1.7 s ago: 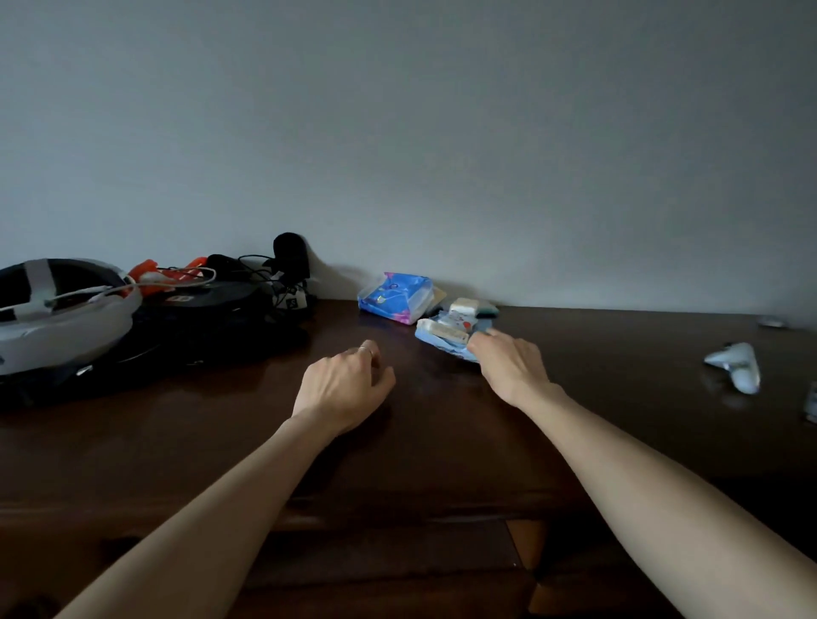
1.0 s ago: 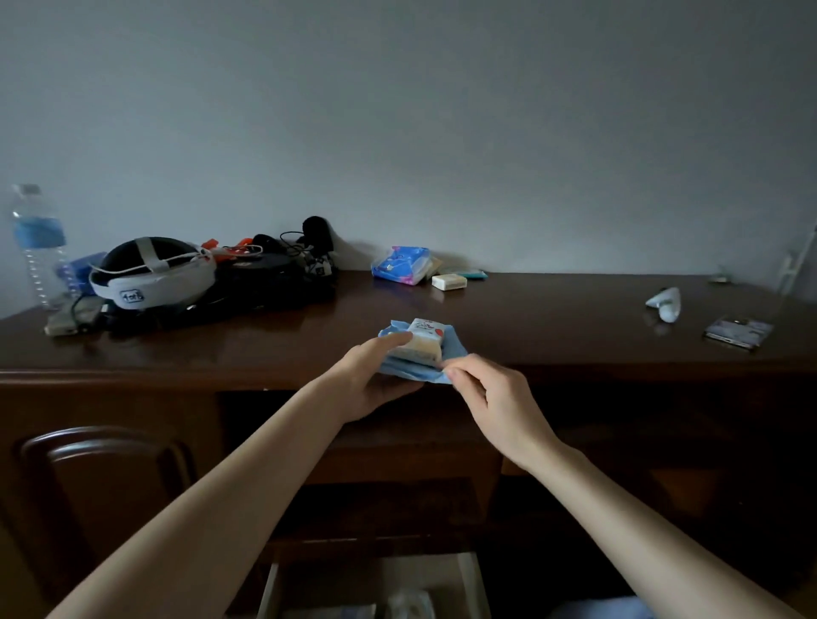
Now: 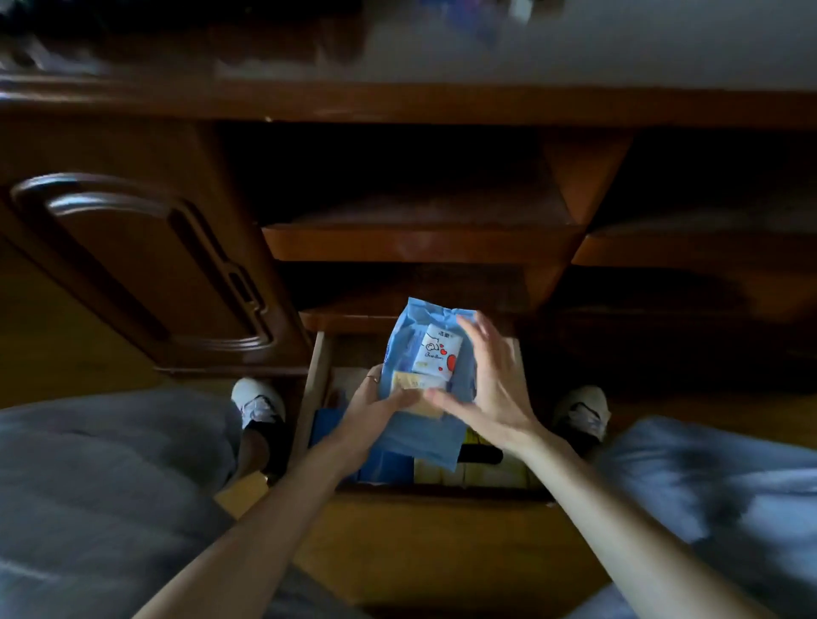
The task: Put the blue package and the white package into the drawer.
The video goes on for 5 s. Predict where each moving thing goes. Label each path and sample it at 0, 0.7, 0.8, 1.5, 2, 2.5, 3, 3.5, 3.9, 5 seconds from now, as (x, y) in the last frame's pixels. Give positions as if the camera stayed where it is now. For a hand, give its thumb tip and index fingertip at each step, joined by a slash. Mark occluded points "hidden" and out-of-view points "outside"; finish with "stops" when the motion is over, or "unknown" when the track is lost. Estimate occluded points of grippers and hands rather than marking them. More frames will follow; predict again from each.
light blue wipes pack: (428, 380) (407, 411) (408, 407) (384, 390) (402, 396) (351, 401) (346, 384) (295, 397) (266, 395) (350, 375)
white pocket tissue pack with red cartoon: (438, 352) (434, 394) (436, 398) (415, 403) (409, 431) (472, 447) (462, 465) (390, 458) stops
yellow pocket tissue pack: (417, 392) (405, 427) (405, 423) (379, 416) (392, 411) (469, 450) (457, 467) (368, 457) stops
cream patterned wipes packs: (347, 387) (347, 387) (347, 387) (347, 387) (347, 387) (347, 387) (347, 387) (337, 364) (342, 370) (345, 355)
left hand: (422, 390)/(408, 371) (406, 415)/(395, 400) (405, 411)/(392, 396) (382, 398)/(367, 392) (370, 397)/(388, 413) (331, 401)/(331, 405) (323, 388)/(325, 392) (279, 404)/(278, 405) (258, 409)/(261, 410) (369, 387)/(379, 365)
right hand: (425, 388)/(460, 315) (422, 418)/(437, 369) (425, 416)/(444, 361) (415, 404)/(422, 374) (397, 432)/(401, 415) (462, 435)/(454, 426) (446, 441)/(446, 439) (370, 409)/(380, 388) (387, 391)/(395, 369) (395, 377)/(411, 350)

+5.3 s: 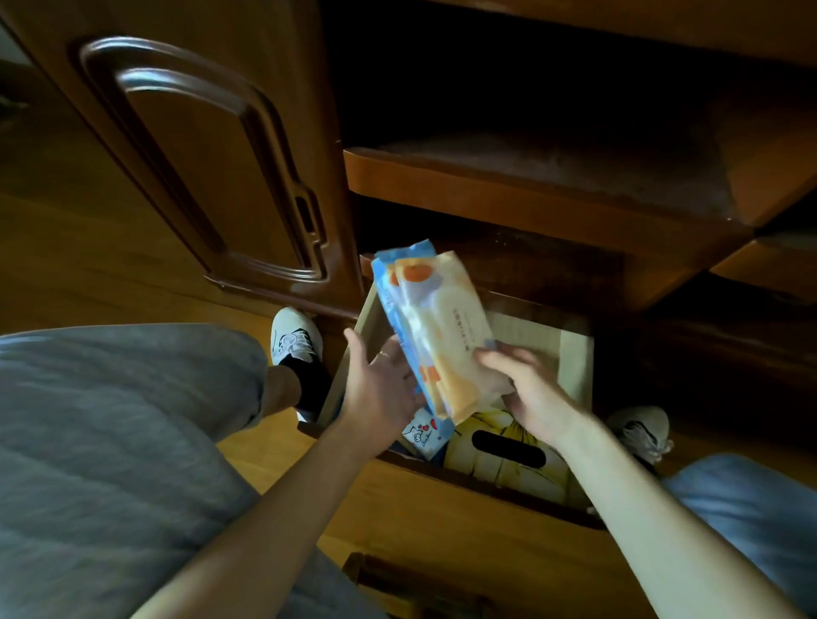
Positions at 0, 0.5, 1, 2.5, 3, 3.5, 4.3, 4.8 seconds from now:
light blue wipes pack: (406, 329) (424, 322) (474, 355) (476, 384) (466, 371) (468, 375) (472, 365) (476, 356)
cream patterned wipes packs: (447, 332) (459, 317) (467, 345) (431, 340) (418, 339) (432, 349) (429, 356) (420, 353)
left hand: (369, 323)/(422, 330) (447, 350)/(448, 353) (451, 335)/(457, 331) (431, 366)/(428, 375) (391, 360)/(391, 357) (414, 360)/(426, 326) (432, 371)/(431, 334) (466, 356)/(475, 324)
right hand: (472, 358)/(464, 349) (483, 356)/(461, 341) (470, 365)/(469, 341) (448, 349)/(458, 334) (428, 349)/(435, 325) (436, 349)/(445, 319) (512, 379)/(527, 346) (525, 354)/(532, 340)

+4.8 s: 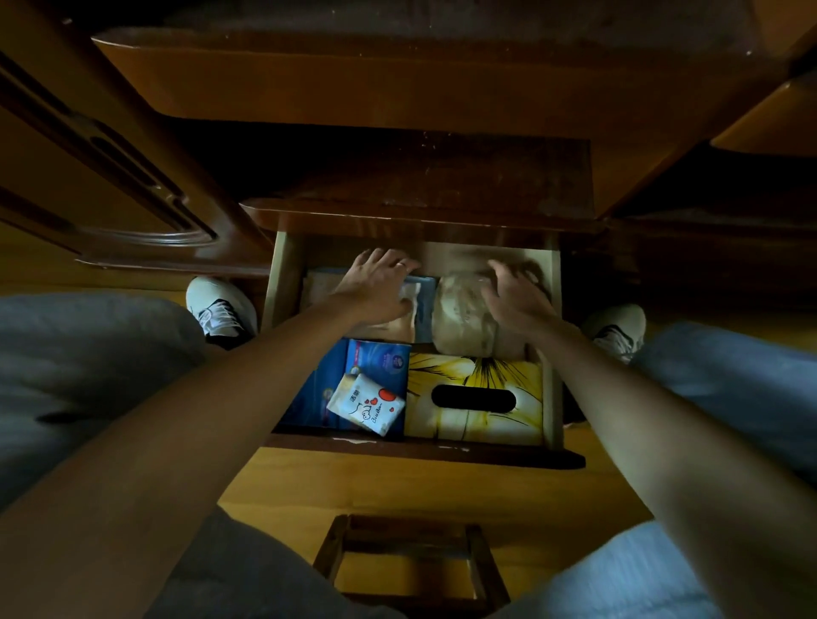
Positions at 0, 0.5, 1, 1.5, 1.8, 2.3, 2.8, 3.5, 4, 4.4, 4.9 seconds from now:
white pocket tissue pack with red cartoon: (370, 405) (370, 405) (370, 405) (370, 405) (370, 405) (356, 420) (361, 374) (365, 354) (382, 353) (446, 313) (450, 325)
yellow pocket tissue pack: (342, 396) (342, 396) (342, 396) (342, 396) (342, 396) (351, 424) (355, 383) (357, 370) (375, 372) (443, 323) (448, 333)
pale plastic-wrapped tissue bundle: (465, 314) (465, 312) (499, 316) stops
cream pocket tissue pack: hidden (508, 337) (564, 306) (461, 301) (364, 384) (360, 414) (360, 367) (366, 355) (384, 350) (446, 310) (450, 321)
left hand: (411, 302)/(416, 259) (433, 337)/(450, 312) (471, 336)/(475, 326) (361, 281)/(370, 275) (339, 359)/(329, 377) (387, 390)/(363, 393) (366, 372)/(361, 346) (354, 324)/(390, 337) (369, 325)/(402, 348) (390, 344)/(379, 324) (391, 376)/(383, 332)
right hand: (479, 285)/(487, 263) (510, 330)/(526, 337) (572, 309)/(578, 292) (468, 299)/(474, 278) (367, 383)/(383, 374) (368, 412)/(362, 393) (364, 390)/(392, 349) (364, 383)/(366, 318) (379, 367)/(387, 308) (446, 310)/(453, 271) (452, 314)/(443, 305)

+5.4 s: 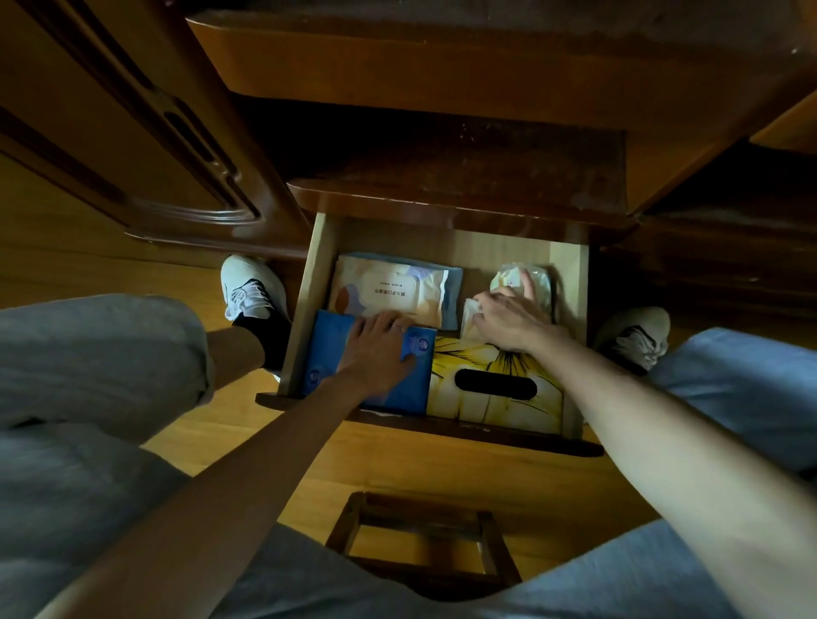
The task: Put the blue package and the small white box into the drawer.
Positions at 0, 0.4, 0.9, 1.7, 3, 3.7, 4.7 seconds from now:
blue and pink soft package: hidden hidden outside outside outside outside (370, 260)
small white and yellow tissue pack: hidden hidden hidden hidden outside outside (517, 293)
left hand: (413, 352)/(412, 317) (417, 346)/(414, 302) (504, 24)/outside outside outside outside (351, 305)/(369, 273)
right hand: (476, 307)/(478, 304) (492, 315)/(493, 269) (802, 61)/(728, 49) outside outside outside (487, 291)/(503, 263)

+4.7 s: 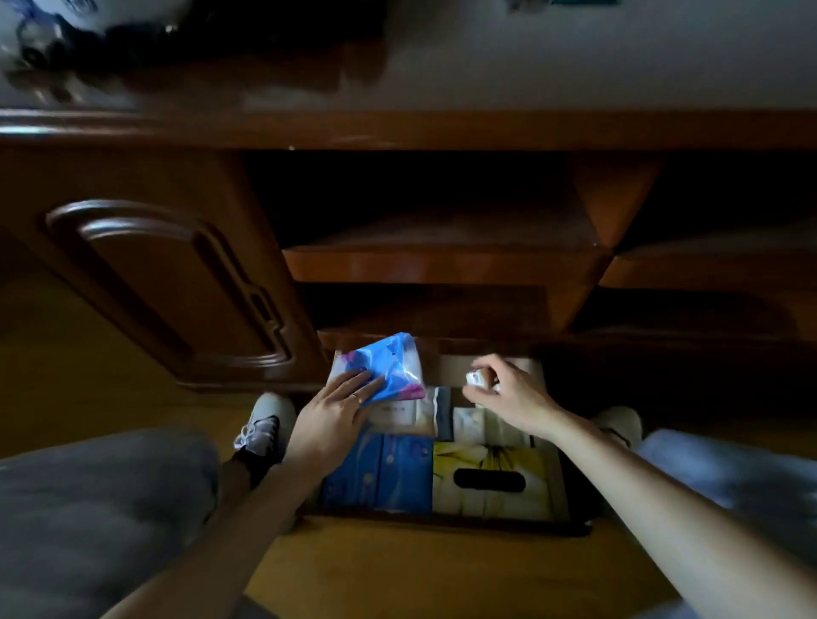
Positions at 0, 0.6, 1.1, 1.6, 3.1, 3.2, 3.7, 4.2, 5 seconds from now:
blue and pink soft package: (380, 369) (402, 398) (494, 391) (501, 396) (515, 413) (514, 414) (505, 405) stops
small white and yellow tissue pack: (480, 379) (474, 436) (504, 445) (512, 462) (510, 461) (508, 460) (497, 408) (461, 420) (467, 393)
left hand: (368, 401)/(379, 380) (384, 432)/(397, 407) (458, 400)/(489, 393) (484, 398)/(486, 368) (519, 442)/(509, 382) (513, 442)/(509, 383) (486, 390)/(495, 415) (460, 412)/(480, 416) (410, 410)/(409, 410)
right hand: (464, 386)/(473, 367) (458, 452)/(468, 422) (486, 459)/(498, 435) (499, 480)/(503, 449) (496, 474)/(503, 450) (495, 473)/(501, 450) (476, 427)/(492, 380) (441, 467)/(469, 362) (466, 413)/(474, 369)

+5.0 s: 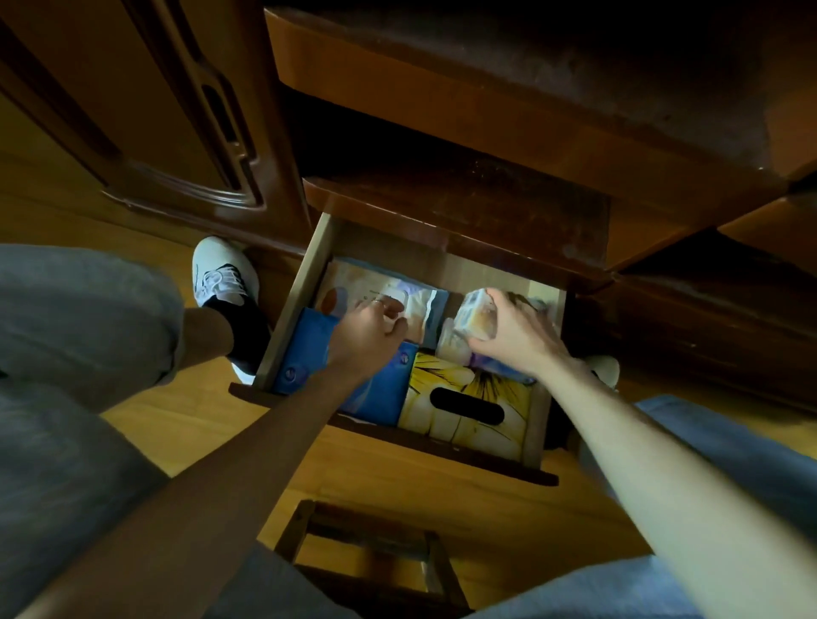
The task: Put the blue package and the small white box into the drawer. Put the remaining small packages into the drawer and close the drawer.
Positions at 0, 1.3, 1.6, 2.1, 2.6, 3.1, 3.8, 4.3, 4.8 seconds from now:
cream patterned wipes packs: (374, 296) (374, 296) (374, 296) (392, 299) (383, 308) (387, 306) (387, 306) hidden hidden
small white and yellow tissue pack: (476, 315) (460, 299) (462, 301) (467, 304) (466, 304) (470, 305) (470, 305) hidden hidden
left hand: (402, 317)/(399, 315) (389, 348)/(379, 320) (434, 338)/(431, 330) (447, 329)/(433, 328) (418, 321)/(401, 276) (423, 299)/(414, 266) unknown
right hand: (466, 336)/(489, 287) (445, 287)/(460, 273) (448, 316)/(463, 280) (470, 299)/(467, 280) (476, 302)/(474, 277) (484, 301)/(494, 269) unknown

